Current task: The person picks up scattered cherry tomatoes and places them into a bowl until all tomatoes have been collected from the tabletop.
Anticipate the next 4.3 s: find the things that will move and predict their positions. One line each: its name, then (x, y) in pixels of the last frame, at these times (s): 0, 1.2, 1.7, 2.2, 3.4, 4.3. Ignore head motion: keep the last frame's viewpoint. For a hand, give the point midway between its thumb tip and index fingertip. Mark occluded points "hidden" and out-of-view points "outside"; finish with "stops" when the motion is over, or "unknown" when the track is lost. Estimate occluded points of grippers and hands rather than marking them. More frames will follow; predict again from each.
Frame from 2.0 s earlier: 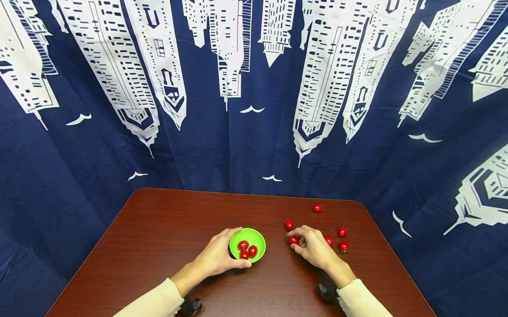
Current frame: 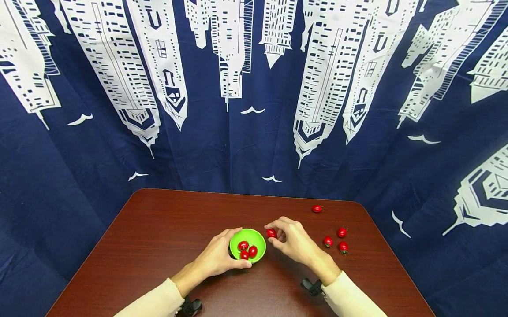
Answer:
red cherry tomato: (271, 233) (255, 231) (249, 236) (251, 241) stops
right hand: (273, 234) (257, 232) (254, 232) (255, 232) (271, 229) (288, 222)

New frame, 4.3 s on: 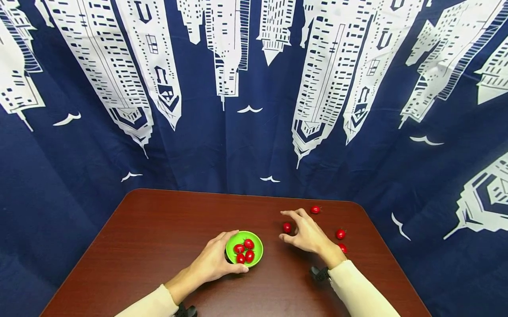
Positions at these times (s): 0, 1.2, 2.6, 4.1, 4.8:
red cherry tomato: (287, 227) (285, 227) (278, 229) (247, 232) (240, 238)
right hand: (286, 224) (287, 229) (279, 230) (249, 235) (241, 241)

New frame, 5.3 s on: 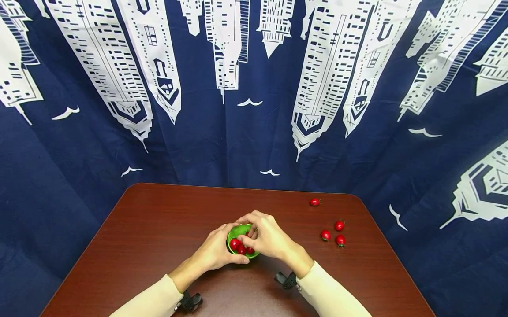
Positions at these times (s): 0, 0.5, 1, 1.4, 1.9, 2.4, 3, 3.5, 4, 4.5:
red cherry tomato: (325, 235) (325, 235) (325, 235) (325, 235) (325, 235) (325, 235) (324, 236) (322, 237) (319, 238) (307, 230)
right hand: (243, 233) (251, 229) (272, 228) (295, 229) (315, 228) (324, 234) (324, 239) (323, 239) (321, 239) (308, 231)

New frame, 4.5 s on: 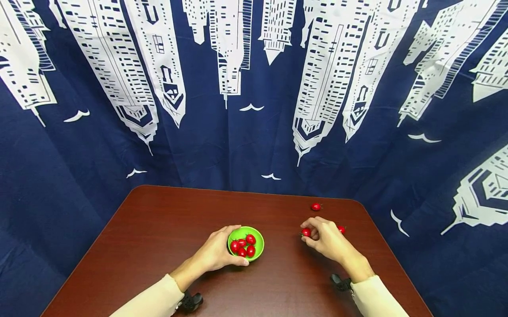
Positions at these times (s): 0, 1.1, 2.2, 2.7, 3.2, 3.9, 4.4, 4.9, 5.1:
red cherry tomato: (306, 232) (274, 224) (255, 224) (249, 224) (241, 234) stops
right hand: (308, 234) (275, 227) (257, 227) (251, 226) (247, 226) (250, 227) (261, 227) (276, 222) (283, 218)

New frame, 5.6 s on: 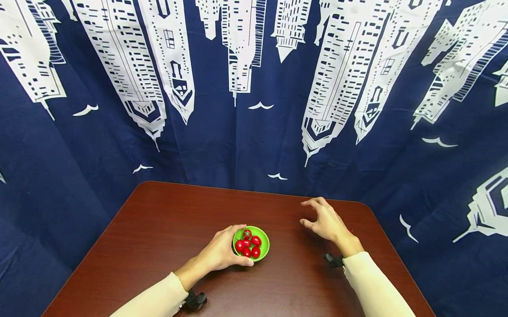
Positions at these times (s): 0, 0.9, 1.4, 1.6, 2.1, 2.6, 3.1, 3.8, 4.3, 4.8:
oblong red cherry tomato: (323, 209) (323, 209) (319, 212) (316, 216) (315, 216) (312, 216) (308, 214) (303, 214) (298, 217) (291, 222)
right hand: (307, 212) (319, 210) (318, 217) (319, 219) (318, 217) (315, 216) (311, 215) (306, 216) (301, 219) (293, 223)

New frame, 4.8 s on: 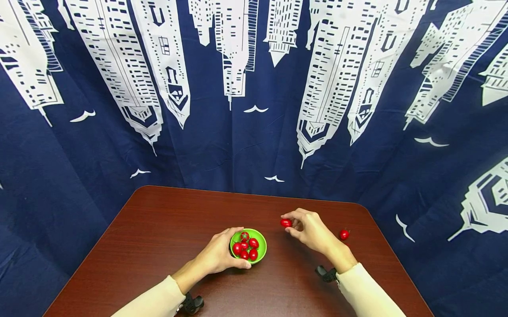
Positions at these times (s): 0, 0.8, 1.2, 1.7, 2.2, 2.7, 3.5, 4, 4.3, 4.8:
oblong red cherry tomato: (287, 223) (274, 231) (269, 234) (263, 237) (260, 242) stops
right hand: (289, 224) (277, 232) (271, 235) (266, 239) (265, 240) (265, 241) (272, 240) (283, 239) (289, 239) (302, 238)

